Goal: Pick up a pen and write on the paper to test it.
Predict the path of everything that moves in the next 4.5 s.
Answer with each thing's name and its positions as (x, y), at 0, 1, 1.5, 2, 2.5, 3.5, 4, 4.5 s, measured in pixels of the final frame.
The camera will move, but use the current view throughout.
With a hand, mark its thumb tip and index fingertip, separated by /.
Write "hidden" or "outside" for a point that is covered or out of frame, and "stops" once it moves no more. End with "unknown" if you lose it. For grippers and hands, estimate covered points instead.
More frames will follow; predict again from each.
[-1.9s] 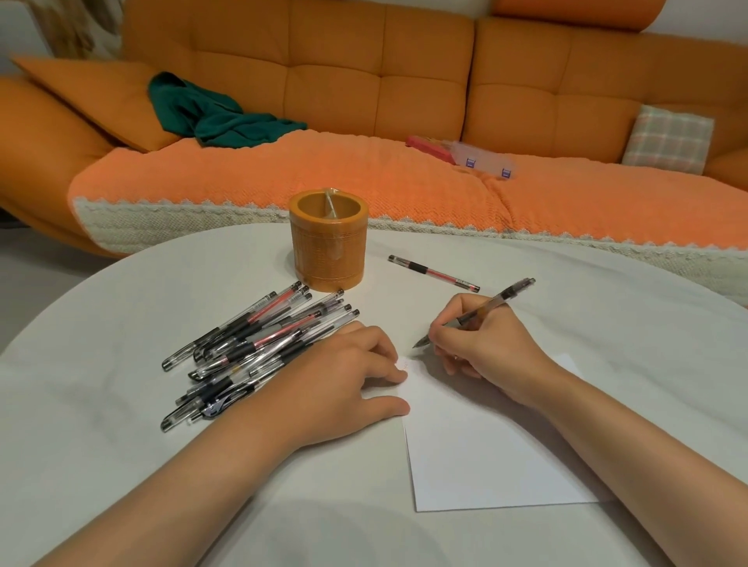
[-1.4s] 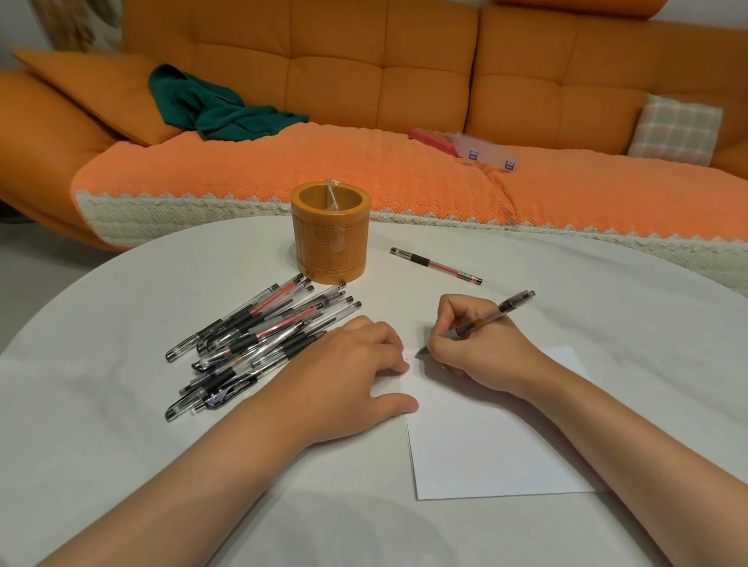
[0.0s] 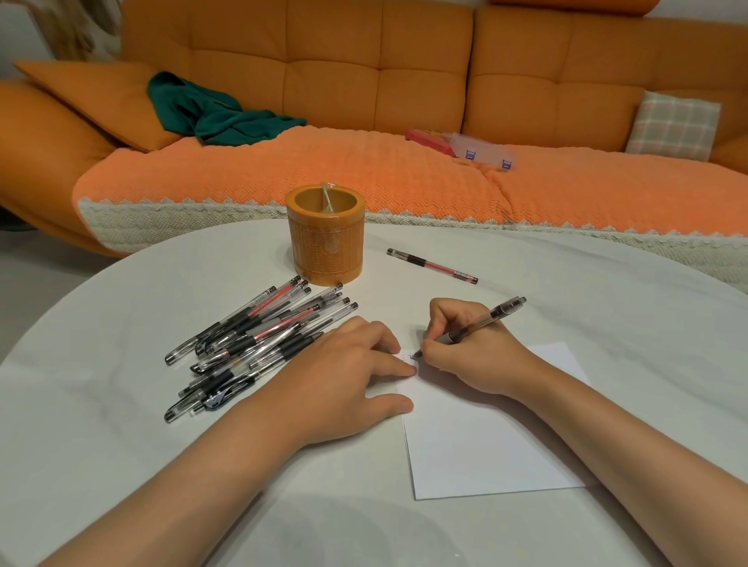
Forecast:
gray retractable pen: (472, 326) (483, 313) (502, 275) (448, 275) (411, 275) (431, 275) stops
black retractable pen: (242, 383) (242, 383) hidden hidden hidden (315, 331) (359, 325) (421, 314)
left hand: (416, 400)/(422, 366) (421, 413)/(421, 360) (377, 328)/(384, 310) (341, 325)/(342, 324) (332, 323)/(333, 311) (316, 334)/(316, 320) (348, 324)/(343, 336) (406, 314)/(409, 304)
right hand: (425, 348)/(441, 345) (428, 331)/(447, 331) (457, 259)/(445, 248) (420, 250)/(470, 282) (426, 274)/(413, 268) (324, 350)/(320, 332) (406, 318)/(399, 317) (450, 319)/(417, 300)

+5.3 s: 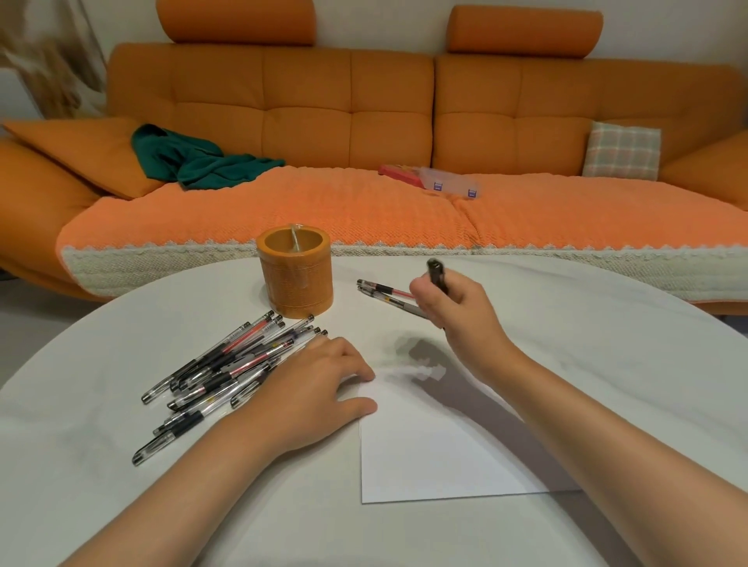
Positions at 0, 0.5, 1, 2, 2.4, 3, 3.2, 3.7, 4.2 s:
black retractable pen: (438, 281) (430, 318) (428, 339) (426, 353) stops
left hand: (379, 400)/(377, 374) (375, 409)/(372, 373) (370, 420)/(380, 391) (374, 437)/(384, 395) stops
right hand: (408, 280)/(423, 307) (431, 288)/(409, 318) (398, 346)/(407, 348) (381, 372)/(397, 375) (380, 372)/(396, 376) (383, 378)/(399, 379) stops

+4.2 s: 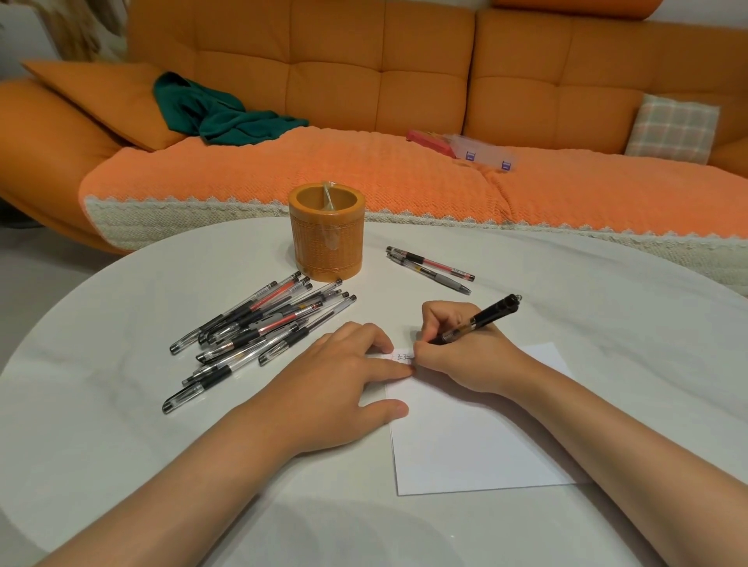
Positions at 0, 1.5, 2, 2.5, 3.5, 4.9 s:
black retractable pen: (466, 326) (417, 271) (402, 272) (416, 276) stops
clear black gel pen: (307, 329) (330, 303) (344, 290) (379, 315) (452, 328) (479, 320)
left hand: (410, 405)/(420, 362) (317, 306)/(329, 309) (335, 291)/(348, 283) (384, 324)/(387, 293) (409, 334)/(406, 329) (405, 372)/(410, 339)
right hand: (417, 347)/(435, 347) (432, 276)/(417, 268) (409, 275)/(397, 254) (409, 310)/(396, 307) (410, 327)/(416, 333) (434, 332)/(440, 333)

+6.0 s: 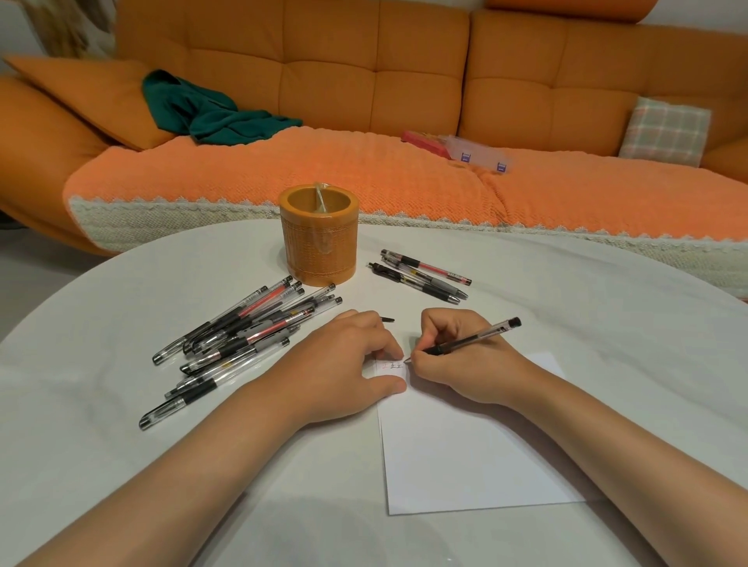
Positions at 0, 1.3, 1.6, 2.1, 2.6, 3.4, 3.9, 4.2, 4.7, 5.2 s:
clear black gel pen: (464, 341) (467, 343) (468, 345) (481, 329) (455, 325) (450, 318) (456, 347) (446, 353) (404, 293) (376, 279)
clear red gel pen: (259, 337) (259, 337) (259, 337) (259, 337) hidden hidden hidden hidden hidden (278, 325)
clear pen cap with black clip: (386, 319) (386, 320) (386, 320) (386, 320) (373, 320) (393, 320) (384, 306) (379, 298) (370, 286) (366, 273)
left hand: (409, 381)/(407, 356) (410, 381)/(408, 356) (410, 380)/(408, 356) (408, 380)/(406, 356) (363, 314)/(370, 300) (383, 310)/(394, 311) (424, 349)/(429, 357) (415, 355)/(423, 363) (337, 289)/(345, 280) (279, 335)/(262, 322)
right hand: (416, 357)/(429, 356) (419, 357)/(431, 358) (417, 361)/(432, 361) (427, 339)/(437, 339) (456, 302)/(422, 284) (433, 315)/(416, 312) (401, 365)/(470, 355) (394, 368)/(445, 362) (423, 302)/(412, 294) (395, 284)/(384, 277)

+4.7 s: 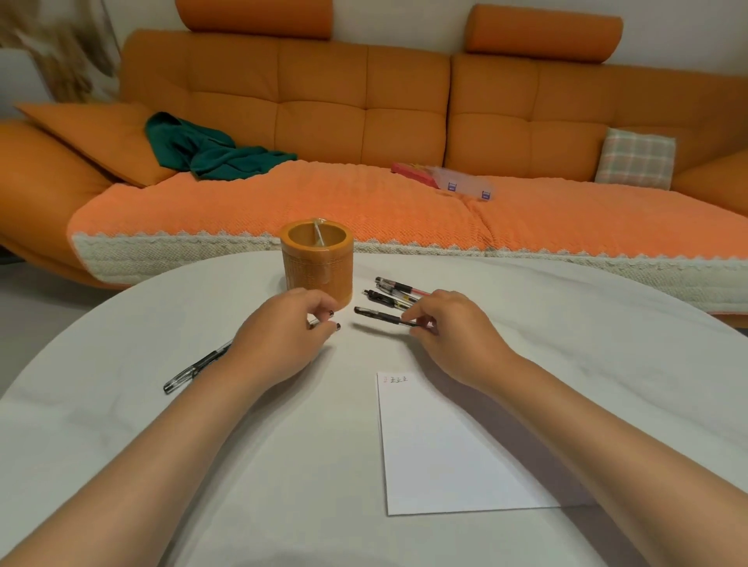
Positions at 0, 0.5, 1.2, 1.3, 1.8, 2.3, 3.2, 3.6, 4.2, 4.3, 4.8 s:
clear black gel pen: (397, 319) (372, 307) (402, 314) stops
clear red gel pen: hidden (279, 353) (286, 351) (304, 338) (420, 372) (449, 358) (468, 347) (474, 338) (467, 360) stops
clear pen cap with black clip: hidden hidden hidden (265, 346) (396, 372) (410, 360) (382, 359) (381, 357) hidden hidden hidden
left hand: (335, 317)/(342, 309) (282, 362)/(266, 350) (267, 361)/(264, 350) (282, 344)/(283, 335) (404, 365)/(394, 365) (412, 365)/(423, 357) (381, 354)/(393, 348) (379, 355)/(398, 344) (407, 395)/(410, 364) stops
right hand: (415, 326)/(405, 319) (389, 310)/(378, 304) (312, 345)/(304, 343) (335, 335)/(325, 333) (409, 369)/(403, 365) (429, 358)/(423, 364) (463, 334)/(432, 316) (440, 334)/(421, 333) (421, 376)/(434, 376) stops

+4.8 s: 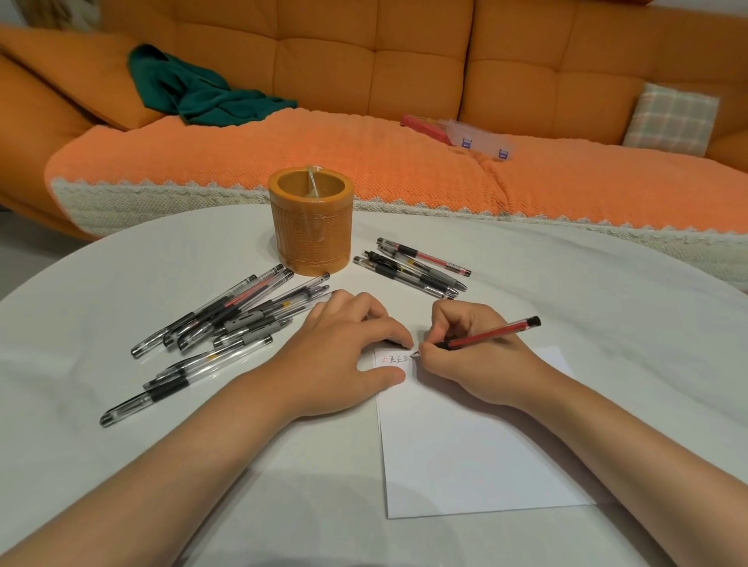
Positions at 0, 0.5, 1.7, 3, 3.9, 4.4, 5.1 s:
clear red gel pen: (478, 337) (479, 339) (481, 342) (452, 315) (452, 352) (405, 313) (406, 278)
clear pen cap with black clip: hidden hidden hidden (383, 310) (365, 301) (355, 296) hidden
left hand: (408, 370)/(417, 339) (407, 371)/(415, 339) (408, 371)/(415, 338) (376, 312)/(386, 303) (432, 363)/(436, 374) (364, 290)/(367, 295) (265, 339)/(255, 318)
right hand: (423, 350)/(440, 351) (425, 352)/(442, 352) (426, 357)/(442, 356) (446, 315)/(429, 312) (412, 371)/(472, 367) (424, 322)/(412, 308) (404, 280)/(404, 274)

